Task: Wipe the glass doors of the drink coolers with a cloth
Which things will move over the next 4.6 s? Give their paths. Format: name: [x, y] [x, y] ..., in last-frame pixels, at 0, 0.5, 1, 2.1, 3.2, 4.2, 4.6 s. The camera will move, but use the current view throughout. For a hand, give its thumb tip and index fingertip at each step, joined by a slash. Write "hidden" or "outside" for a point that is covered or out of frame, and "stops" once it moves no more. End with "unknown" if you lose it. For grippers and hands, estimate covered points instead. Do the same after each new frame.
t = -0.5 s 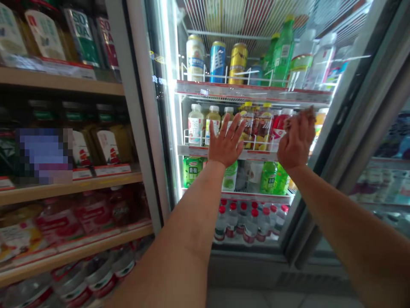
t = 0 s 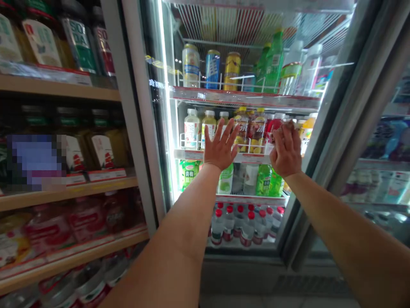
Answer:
brown patterned cloth: [286, 129] [258, 125] [266, 109] [279, 80] [256, 75] [256, 84] [256, 84]
left hand: [236, 145]/[239, 125] [236, 144]/[239, 126] [235, 144]/[238, 126] [233, 117]/[234, 97] [232, 102]/[234, 78] stops
right hand: [274, 150]/[273, 132] [248, 151]/[243, 136] [254, 133]/[252, 115] [262, 109]/[263, 86] [245, 107]/[240, 89] [248, 108]/[244, 90] [246, 114]/[239, 95]

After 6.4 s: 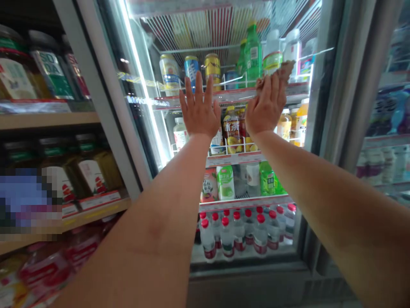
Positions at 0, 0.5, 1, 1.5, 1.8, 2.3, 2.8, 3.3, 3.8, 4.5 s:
brown patterned cloth: [281, 73] [267, 81] [277, 81] [253, 89] [236, 99] [247, 96] [254, 95] [268, 92] [250, 107] [247, 110]
left hand: [217, 103]/[212, 76] [217, 103]/[211, 77] [219, 105]/[215, 74] [227, 115]/[228, 91] [221, 115]/[224, 91] [219, 114]/[215, 90] stops
right hand: [255, 102]/[263, 76] [252, 107]/[254, 83] [258, 103]/[262, 82] [243, 115]/[240, 94] [234, 125]/[226, 107] [238, 123]/[232, 104] [241, 123]/[238, 103] [251, 120]/[250, 100] [243, 132]/[238, 114] [242, 134]/[235, 117]

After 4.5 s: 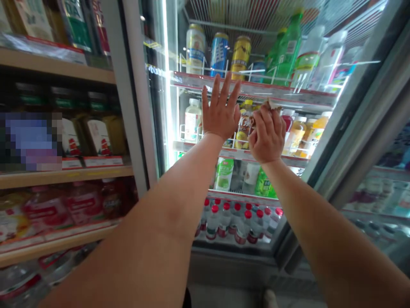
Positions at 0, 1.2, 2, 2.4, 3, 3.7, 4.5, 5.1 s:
brown patterned cloth: [267, 109] [341, 82] [325, 89] [329, 90] [334, 91] [311, 92] [263, 105] [245, 102]
right hand: [254, 132]/[253, 113] [311, 106]/[327, 84] [300, 112]/[310, 89] [305, 110]/[319, 87] [306, 111]/[322, 89] [284, 117]/[293, 94] [259, 128]/[252, 108] [244, 125]/[243, 94]

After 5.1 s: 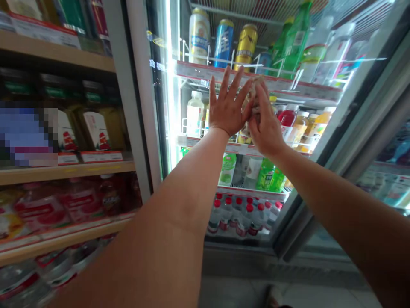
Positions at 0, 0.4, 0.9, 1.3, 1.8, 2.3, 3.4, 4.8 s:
brown patterned cloth: [255, 94] [259, 121] [254, 132] [260, 140] [270, 143] [257, 146] [256, 125] [266, 129]
left hand: [249, 101]/[253, 78] [250, 103]/[259, 80] [254, 129]/[261, 132] [264, 158]/[273, 137] [265, 146]/[291, 125] [257, 145]/[267, 121] [251, 135]/[262, 116] [259, 145]/[278, 133]
right hand: [252, 118]/[253, 86] [290, 123]/[307, 103] [294, 137]/[308, 114] [293, 137]/[302, 117] stops

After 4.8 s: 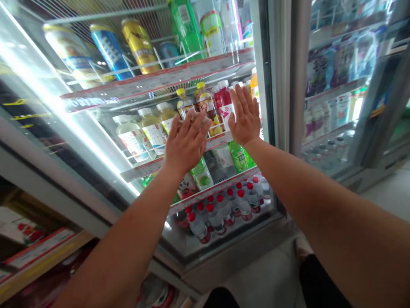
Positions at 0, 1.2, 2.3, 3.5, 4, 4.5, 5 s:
brown patterned cloth: [201, 122] [197, 110] [197, 114] [168, 88] [151, 77] [117, 78] [188, 104]
left hand: [205, 140]/[213, 121] [208, 131]/[214, 108] [191, 139]/[204, 121] [179, 115]/[175, 88] [173, 106]/[157, 77] [140, 95]/[112, 76] [197, 129]/[202, 112]

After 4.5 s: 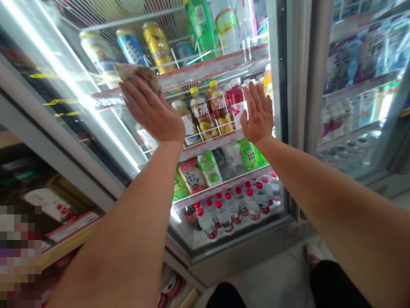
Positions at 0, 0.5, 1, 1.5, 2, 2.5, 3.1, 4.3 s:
brown patterned cloth: [140, 77] [202, 101] [156, 80] [151, 79] [192, 92] [198, 97] [157, 85] [201, 113]
left hand: [158, 93]/[135, 75] [209, 125]/[214, 109] [173, 98]/[159, 77] [169, 99]/[153, 79] [196, 113]/[194, 95] [197, 115]/[198, 96] [178, 110]/[164, 87] [201, 135]/[205, 113]

